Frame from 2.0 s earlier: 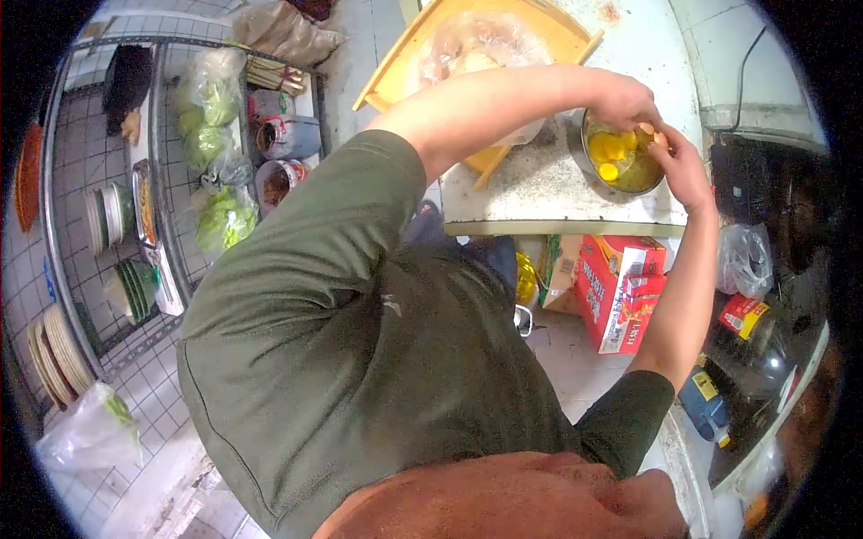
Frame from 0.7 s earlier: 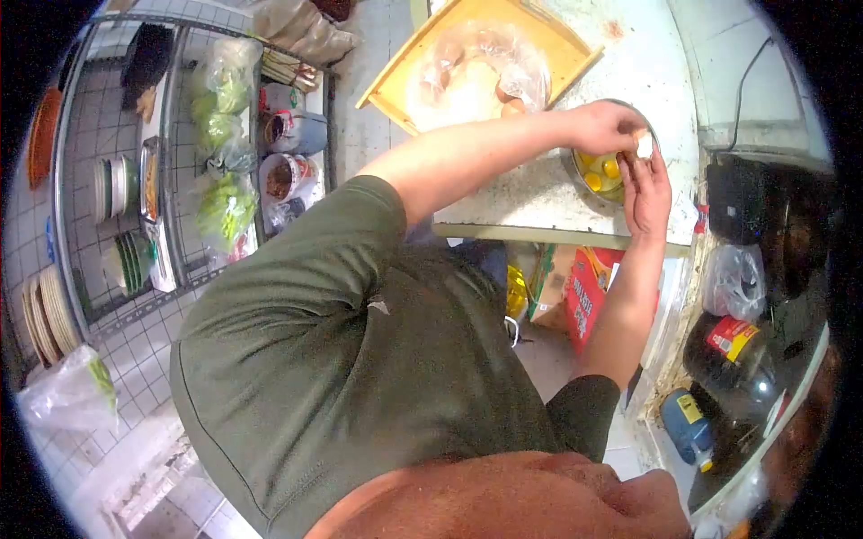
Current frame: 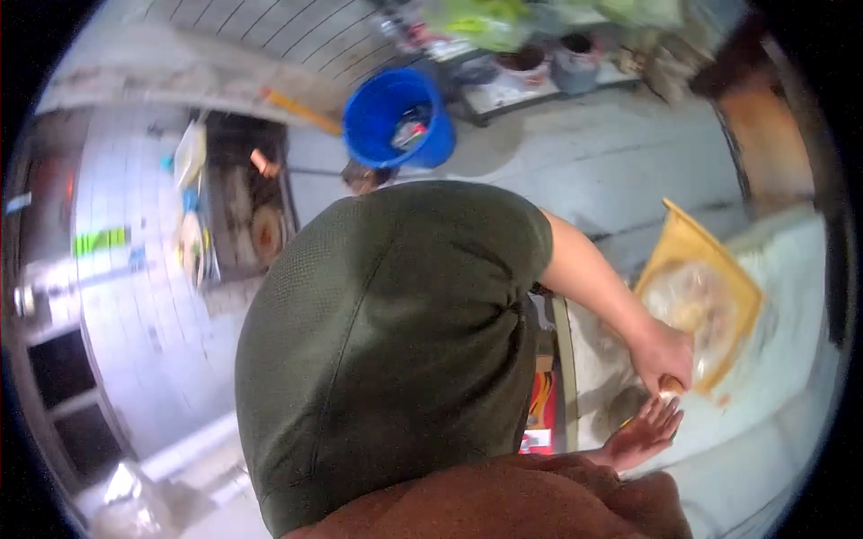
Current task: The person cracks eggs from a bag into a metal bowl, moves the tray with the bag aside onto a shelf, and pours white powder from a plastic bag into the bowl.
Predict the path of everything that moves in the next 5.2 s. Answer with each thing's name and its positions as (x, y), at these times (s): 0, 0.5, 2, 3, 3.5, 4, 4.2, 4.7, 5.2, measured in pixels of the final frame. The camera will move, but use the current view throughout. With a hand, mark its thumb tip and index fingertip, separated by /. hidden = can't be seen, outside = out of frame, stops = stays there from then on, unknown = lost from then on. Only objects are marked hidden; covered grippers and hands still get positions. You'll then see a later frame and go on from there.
brown egg: (670, 387) (399, 90) hidden hidden hidden hidden hidden hidden hidden
brown egg: hidden hidden (685, 340) (682, 341) (593, 444) (566, 434) (568, 426) (567, 431) (580, 466)
left hand: (654, 397)/(669, 386) (405, 106)/(393, 79) (646, 286)/(674, 268) (645, 290)/(660, 271) (653, 328)/(674, 324) (646, 357)/(664, 354) (642, 359)/(660, 356) (638, 362)/(657, 364) (633, 407)/(647, 413)
right hand: (673, 444)/(682, 410) (680, 350)/(684, 336) (672, 343)/(675, 356) (682, 341)/(690, 341) (587, 459)/(605, 443) (570, 428)/(572, 439) (568, 419)/(572, 435) (569, 423)/(571, 439) (579, 470)/(588, 468)

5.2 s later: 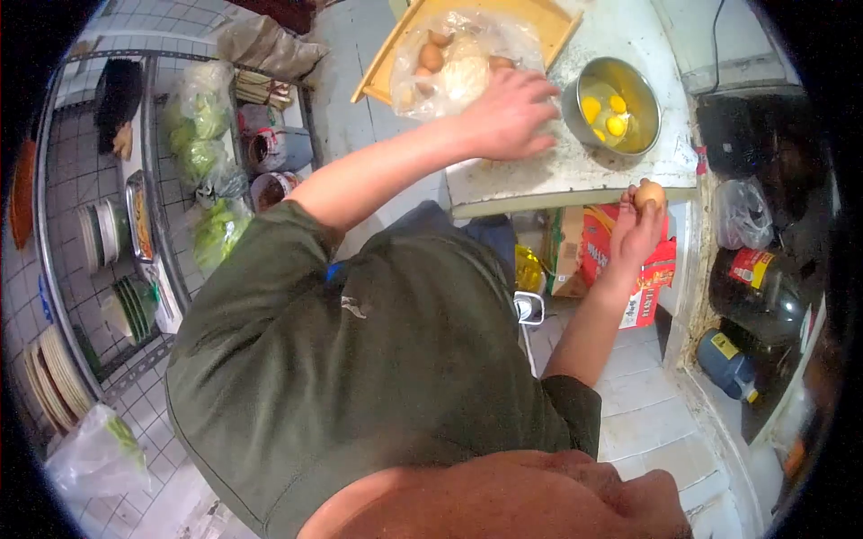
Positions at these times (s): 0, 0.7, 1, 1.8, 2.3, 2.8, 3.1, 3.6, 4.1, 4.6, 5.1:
brown egg: (649, 197) (637, 100) (638, 102) (653, 97) (658, 97) (654, 98) (648, 92) (542, 92) (272, 336) hidden hidden
left hand: (548, 137)/(557, 115) (628, 102)/(648, 93) (627, 102)/(649, 96) (621, 85)/(624, 79) (621, 79)/(630, 63) (622, 76)/(625, 57) (648, 97)/(648, 73) (554, 117)/(544, 76) (280, 330)/(271, 331) (320, 231)/(310, 223) (420, 93)/(408, 90)
right hand: (652, 201)/(655, 185) (646, 96)/(633, 94) (639, 103)/(631, 99) (654, 106)/(660, 82) (654, 110)/(660, 83) (647, 110)/(650, 89) (655, 104)/(639, 86) (569, 81)/(544, 74) (352, 159)/(352, 146) (452, 82)/(457, 74) (510, 60)/(511, 26)

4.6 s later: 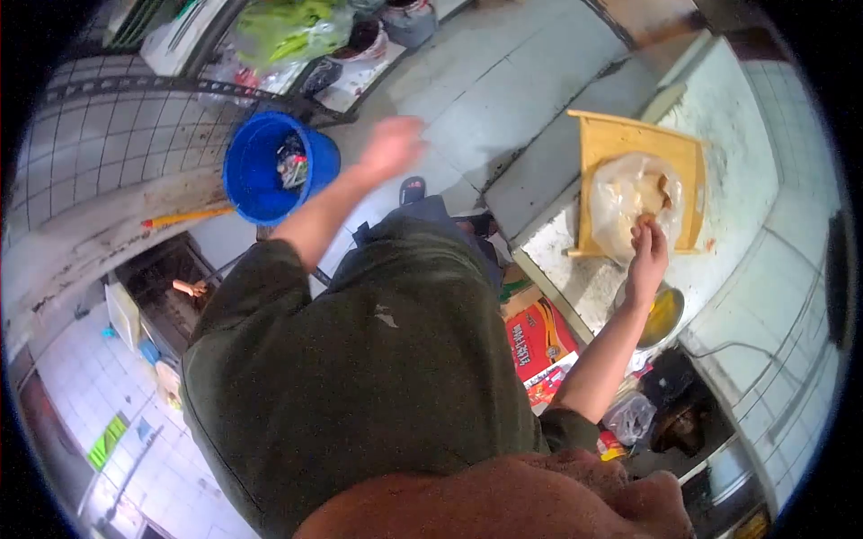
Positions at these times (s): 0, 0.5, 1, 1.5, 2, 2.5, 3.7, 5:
brown egg: hidden hidden hidden hidden hidden hidden (662, 181) (616, 370)
clear plastic bag of eggs: (635, 205) (650, 212) (661, 219) (672, 212) (674, 212) (675, 217) (679, 217) (690, 254)
left hand: (421, 144)/(421, 127) (624, 198)/(620, 183) (640, 189)/(635, 189) (611, 180)/(615, 178) (630, 180)/(640, 182) (652, 190)/(652, 185) (644, 190)/(649, 190) (655, 275)/(669, 280)
right hand: (646, 228)/(646, 219) (662, 244)/(684, 234) (677, 266)/(702, 240) (625, 183)/(641, 172) (617, 175)/(623, 164) (627, 192)/(634, 182) (659, 177)/(661, 177) (617, 385)/(625, 361)

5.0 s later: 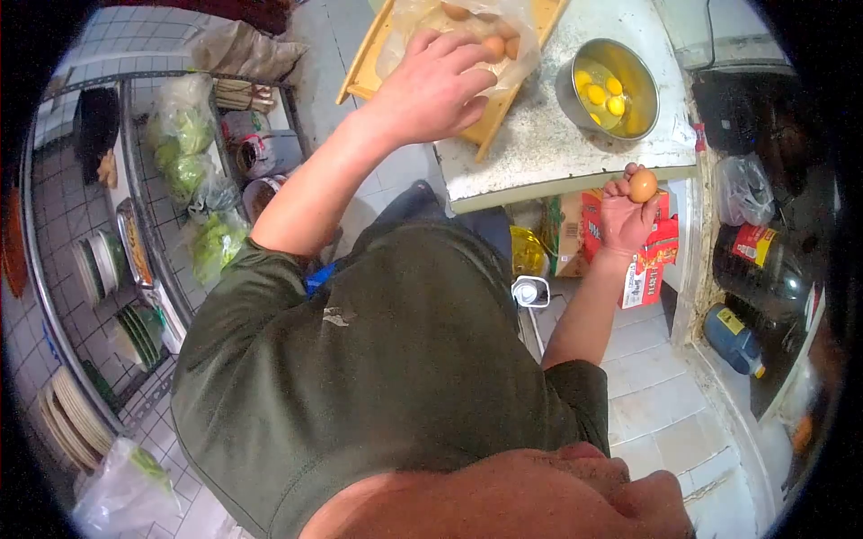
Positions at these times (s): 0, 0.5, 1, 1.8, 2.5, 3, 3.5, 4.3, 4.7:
brown egg: (643, 186) (624, 194) (618, 190) (618, 188) (639, 189) (669, 116) (665, 94) (653, 84) (651, 82)
left hand: (476, 97)/(488, 79) (476, 105)/(487, 88) (488, 109)/(502, 92) (488, 106)/(500, 91) (513, 109)/(527, 95) (658, 111)/(680, 105) (657, 94)/(670, 84) (637, 82)/(656, 76) (625, 67)/(634, 57)
right hand: (661, 198)/(643, 165) (615, 189)/(634, 187) (608, 186)/(629, 184) (609, 185)/(631, 182) (634, 188)/(645, 181) (686, 115)/(667, 101) (671, 88)/(657, 79) (653, 92)/(649, 74) (650, 92)/(651, 68)

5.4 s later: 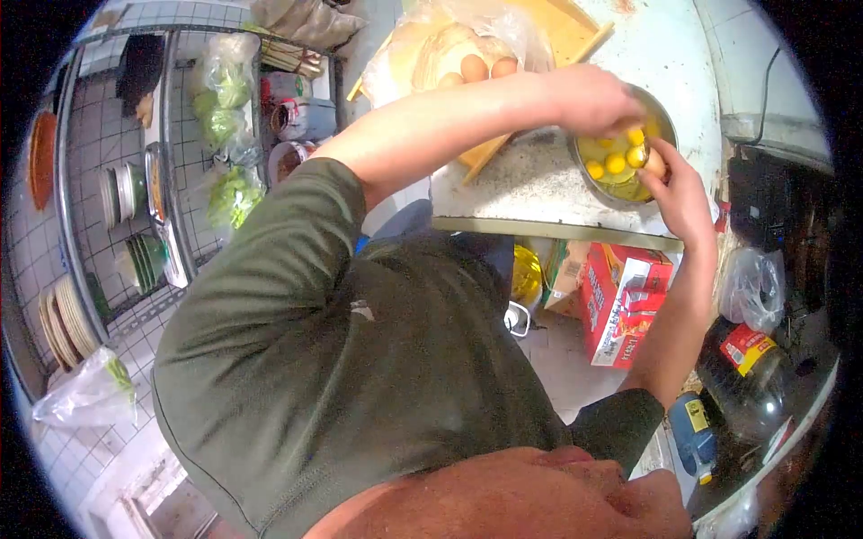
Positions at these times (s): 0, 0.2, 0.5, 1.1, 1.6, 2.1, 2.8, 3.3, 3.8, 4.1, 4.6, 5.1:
brown egg: (653, 159) (683, 156) (690, 158) (654, 134) (468, 149) (261, 310) hidden hidden hidden hidden hidden hidden
clear plastic bag of eggs: (458, 54) (458, 54) (458, 54) (458, 54) (458, 54) (458, 54) (458, 54) (458, 69) (449, 59) (486, 63) (509, 48) (430, 58)
left hand: (619, 132)/(637, 120) (639, 123)/(656, 106) (626, 114)/(642, 90) (654, 139)/(659, 118) (477, 172)/(475, 140) (268, 310)/(253, 311) (337, 208)/(323, 193) (395, 103)/(392, 101) (352, 102)/(355, 97) (345, 81)/(348, 77) (348, 100)/(356, 100) (337, 117)/(343, 112)
right hand: (644, 172)/(651, 141) (670, 169)/(677, 137) (681, 166)/(688, 132) (682, 145)/(654, 120) (544, 111)/(510, 95) (308, 188)/(321, 166) (435, 115)/(437, 97) (474, 100)/(463, 72) (441, 89)/(423, 65) (448, 58)/(444, 29) (533, 71)/(519, 31) (468, 81)/(448, 55)

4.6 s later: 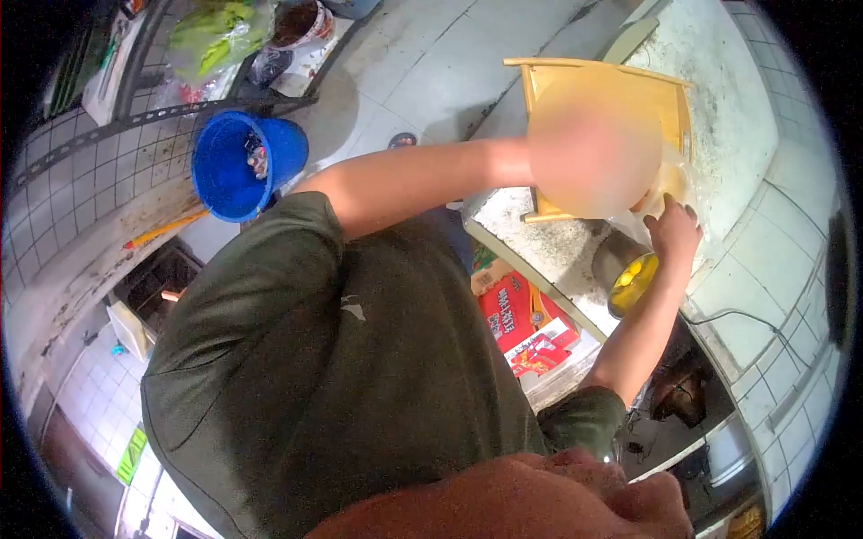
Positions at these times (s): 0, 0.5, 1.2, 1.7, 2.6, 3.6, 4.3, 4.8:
brown egg: hidden hidden (636, 201) (577, 315) (575, 324) (567, 316) (575, 325) (629, 347)
clear plastic bag of eggs: (654, 191) (639, 172) (625, 172) (619, 172) (617, 165) stops
left hand: (623, 179)/(617, 176) (584, 154)/(581, 146) (588, 174)/(588, 162) (601, 197)/(609, 178) (596, 200)/(608, 182) (615, 256)/(630, 246) (616, 271)/(631, 264) (623, 365)/(627, 347)
right hand: (653, 224)/(670, 194) (608, 170)/(618, 141) (619, 205)/(649, 190) (583, 325)/(593, 311) (572, 327)/(586, 324) (563, 312)/(576, 320) (571, 320)/(584, 325) (633, 336)/(638, 315)

